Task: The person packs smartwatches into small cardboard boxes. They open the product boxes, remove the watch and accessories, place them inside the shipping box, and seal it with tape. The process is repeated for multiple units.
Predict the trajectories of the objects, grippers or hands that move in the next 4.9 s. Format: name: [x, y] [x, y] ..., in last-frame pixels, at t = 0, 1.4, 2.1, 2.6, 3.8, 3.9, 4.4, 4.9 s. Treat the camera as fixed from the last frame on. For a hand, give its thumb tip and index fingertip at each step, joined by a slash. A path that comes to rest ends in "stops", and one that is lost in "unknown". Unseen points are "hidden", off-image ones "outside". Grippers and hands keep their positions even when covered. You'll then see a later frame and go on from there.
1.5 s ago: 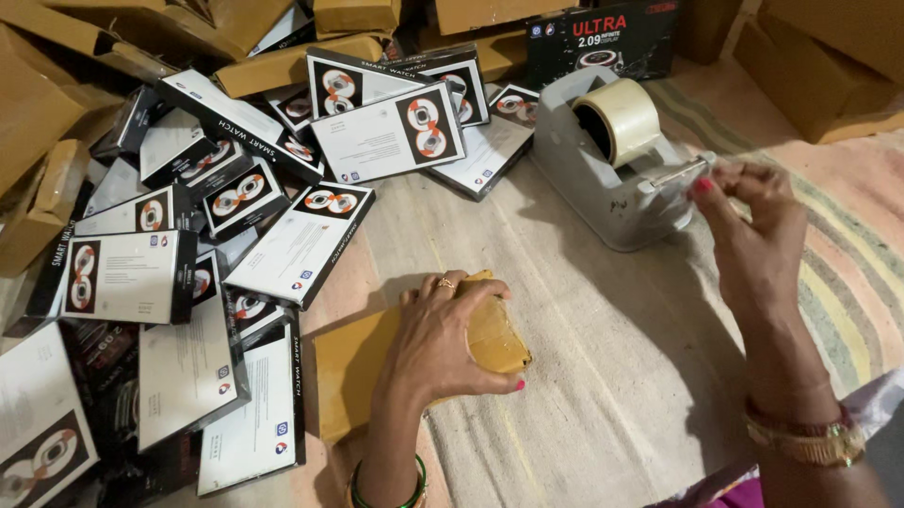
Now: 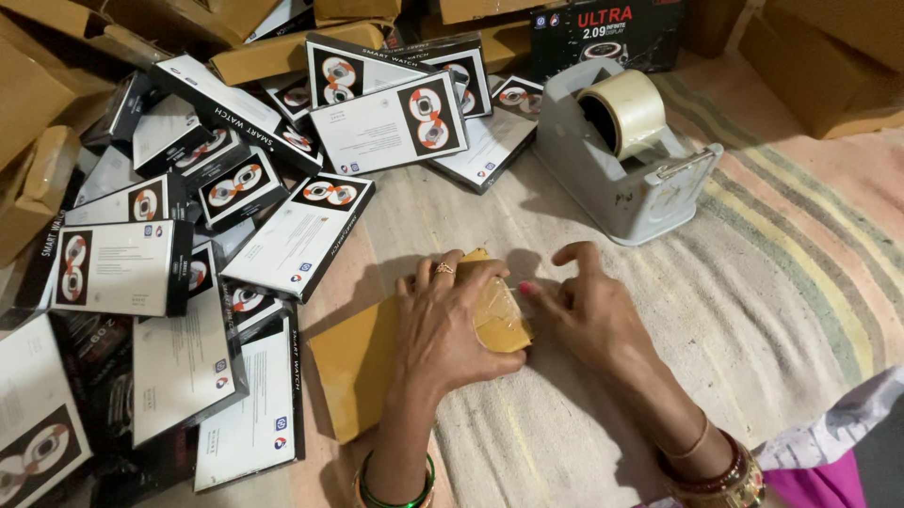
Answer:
flat brown cardboard box: [403, 346] [420, 331] [449, 305] [489, 277] [495, 304] [531, 278] hidden hidden
left hand: [508, 361]/[500, 268] [477, 397]/[433, 249] [319, 299]/[329, 229] [494, 288]/[457, 238] [411, 267]/[392, 235] [390, 260]/[380, 231] [407, 264]/[393, 244] [417, 271]/[404, 249]
right hand: [533, 282]/[562, 258] [525, 341]/[531, 332] [526, 313]/[528, 259] [469, 326]/[461, 252] [567, 279]/[572, 228] [621, 254]/[622, 202] [795, 145]/[800, 118] [517, 179]/[513, 165]

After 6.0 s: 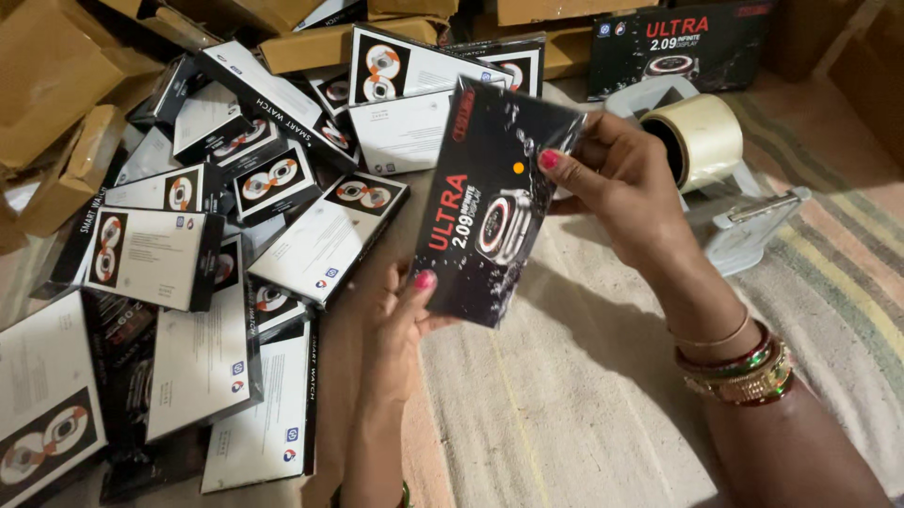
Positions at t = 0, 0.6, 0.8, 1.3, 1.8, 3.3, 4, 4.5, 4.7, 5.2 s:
black and white smartwatch box: [497, 202] [501, 223] [530, 215] [558, 286] [528, 276] [484, 316] [868, 199] [517, 173] [424, 190] [386, 263]
brown cardboard box with top flaps: [572, 10] [572, 10] [572, 10] [572, 10] [572, 10] outside [439, 289] [431, 308] [425, 305] [418, 301]
left hand: [432, 286]/[431, 254] [475, 304]/[466, 276] [519, 370]/[442, 272] [530, 333]/[545, 289] [506, 328]/[497, 319] outside [395, 242]/[379, 212] [405, 323]/[391, 282] [387, 330]/[353, 295] [414, 347]/[324, 219]
right hand: [549, 158]/[548, 136] [603, 127]/[541, 143] [584, 133]/[569, 130] [606, 151]/[532, 171] [589, 141]/[547, 154] [507, 247]/[503, 226] outside [561, 139]/[670, 18] [422, 160]/[433, 52] [396, 222]/[406, 187]

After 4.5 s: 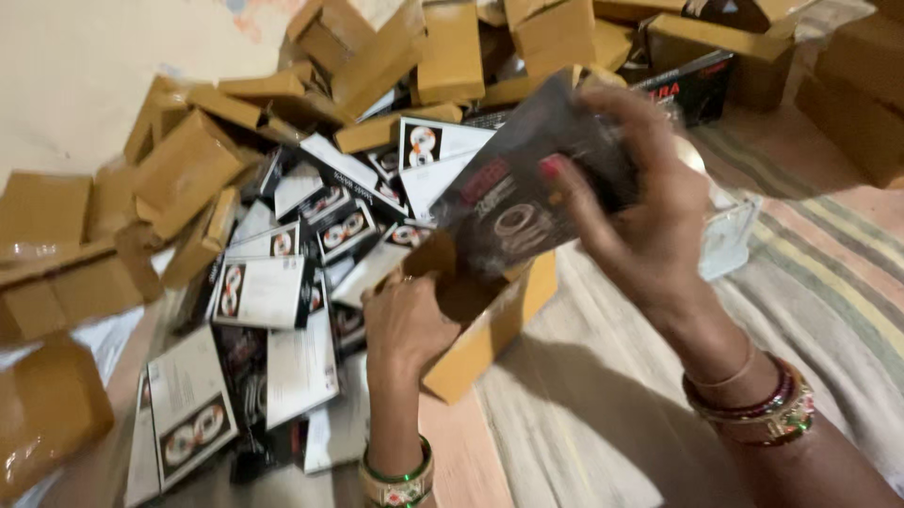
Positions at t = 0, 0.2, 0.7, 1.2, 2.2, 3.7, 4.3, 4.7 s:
black and white smartwatch box: [530, 181] [472, 200] [442, 266] [452, 270] [511, 256] hidden hidden hidden
brown cardboard box with top flaps: [473, 313] [466, 305] [453, 283] [474, 282] [506, 253] [515, 273] stops
left hand: [456, 314]/[444, 283] [442, 318]/[415, 296] [464, 329]/[395, 237] [472, 329]/[397, 238] [471, 289]/[453, 267] [485, 303]/[465, 282] [557, 329]/[506, 252] [549, 324]/[505, 250]
right hand: [551, 157]/[592, 94] [471, 180]/[477, 117] [449, 232]/[453, 211] [508, 253]/[512, 211] [579, 198]/[567, 173] [546, 268]/[532, 210] [586, 246]/[580, 213] [704, 195]/[739, 186]

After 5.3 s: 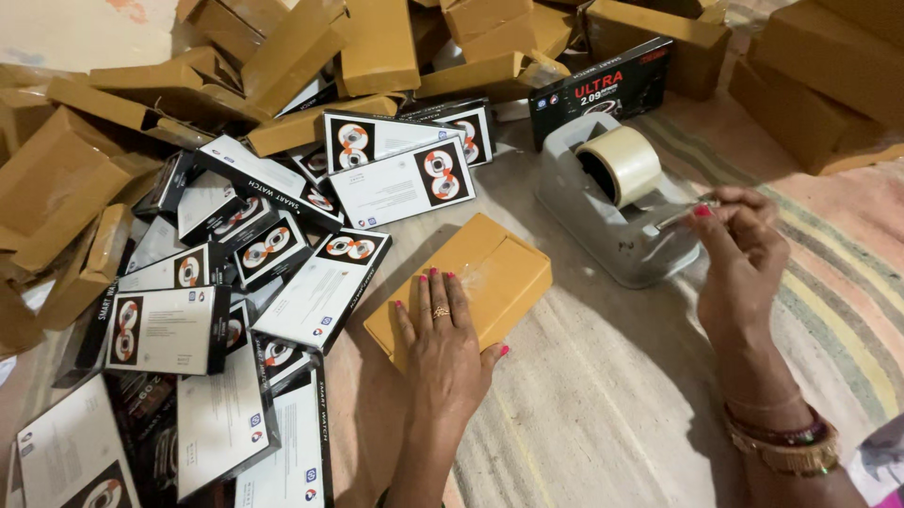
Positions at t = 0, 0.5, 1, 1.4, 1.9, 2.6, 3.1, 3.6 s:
brown cardboard box with top flaps: [459, 294] [461, 292] [452, 296] [439, 297] [455, 307] [457, 309] [461, 301] [454, 283]
strip of clear tape: [681, 209] [725, 261] [464, 284] [448, 289] [452, 293] [458, 299] [457, 293] [452, 281]
left hand: [503, 344]/[448, 270] [505, 345]/[439, 267] [512, 348]/[409, 264] [503, 352]/[410, 266] [428, 287]/[361, 261] [447, 284]/[363, 268] [414, 316]/[381, 303] [438, 340]/[399, 317]
right hand: [706, 217]/[708, 226] [725, 236]/[726, 232] [482, 266]/[470, 257] [454, 294]/[434, 219] [422, 281]/[424, 207] [447, 253]/[462, 204] [486, 239]/[512, 254] [519, 185]/[511, 210]

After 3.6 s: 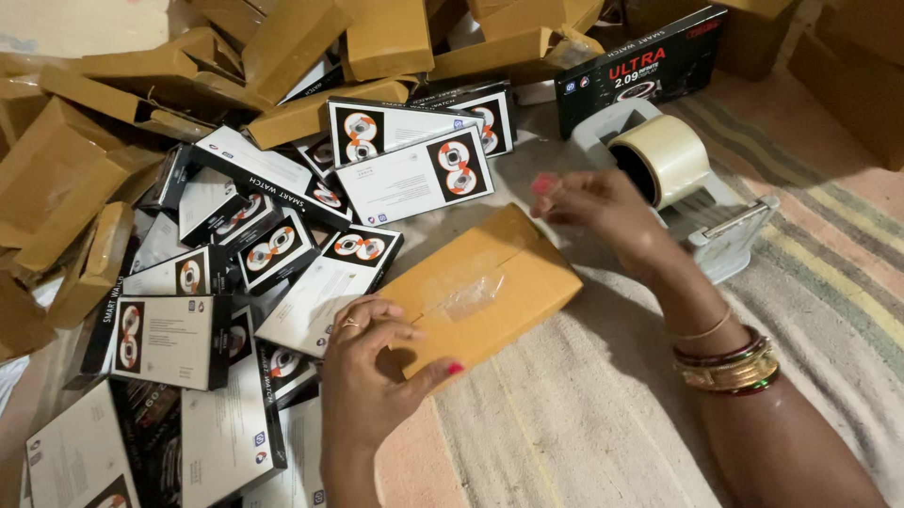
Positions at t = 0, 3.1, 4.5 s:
black and white smartwatch box: [415, 176] [415, 176] [451, 273]
left hand: [455, 357]/[412, 331] [456, 316]/[436, 284] [394, 285]/[410, 279]
right hand: [548, 182]/[537, 209] outside [513, 273]/[500, 242]

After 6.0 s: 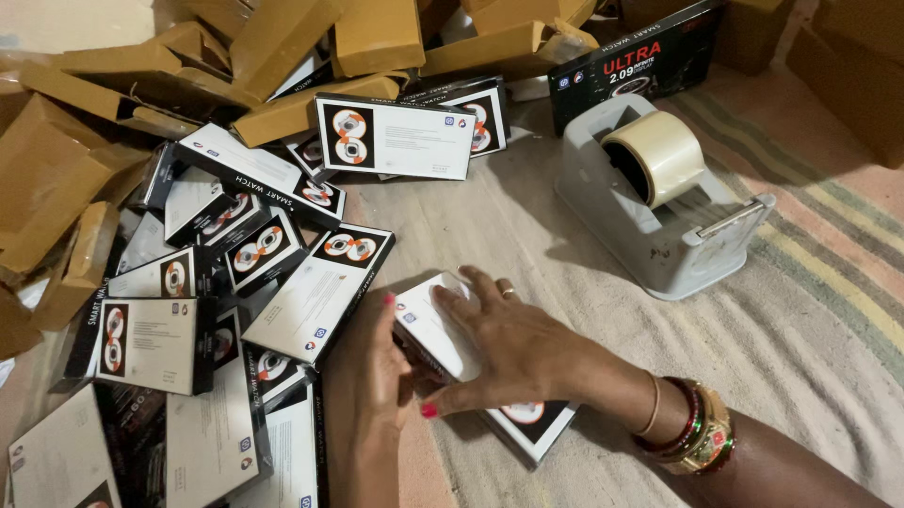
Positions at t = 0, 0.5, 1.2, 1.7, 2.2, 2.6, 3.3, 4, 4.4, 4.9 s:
black and white smartwatch box: [477, 361] [514, 291] [530, 289] [524, 267] [498, 257] [567, 163] [561, 162] [550, 178] [540, 204] [544, 214]
flat brown cardboard box with end flap: [494, 52] [494, 52] [516, 49] [424, 85] [413, 389] [400, 393] [400, 395] [402, 403] [401, 401] [397, 410]
left hand: [389, 301]/[411, 300] [357, 301]/[386, 290] [509, 107]/[496, 22] [495, 122]/[491, 61] [472, 324]/[460, 321] [517, 329]/[478, 297] [518, 331]/[469, 291] [504, 326]/[454, 290] [535, 346]/[454, 280] [539, 377]/[438, 278]
right hand: [443, 396]/[451, 289] [508, 223]/[515, 197] [484, 327]/[487, 240] [482, 309]/[502, 207] [498, 228]/[524, 193] [578, 148]/[616, 124] [583, 147]/[659, 107] [569, 162]/[639, 129] [573, 176]/[620, 131] [581, 177]/[618, 124]

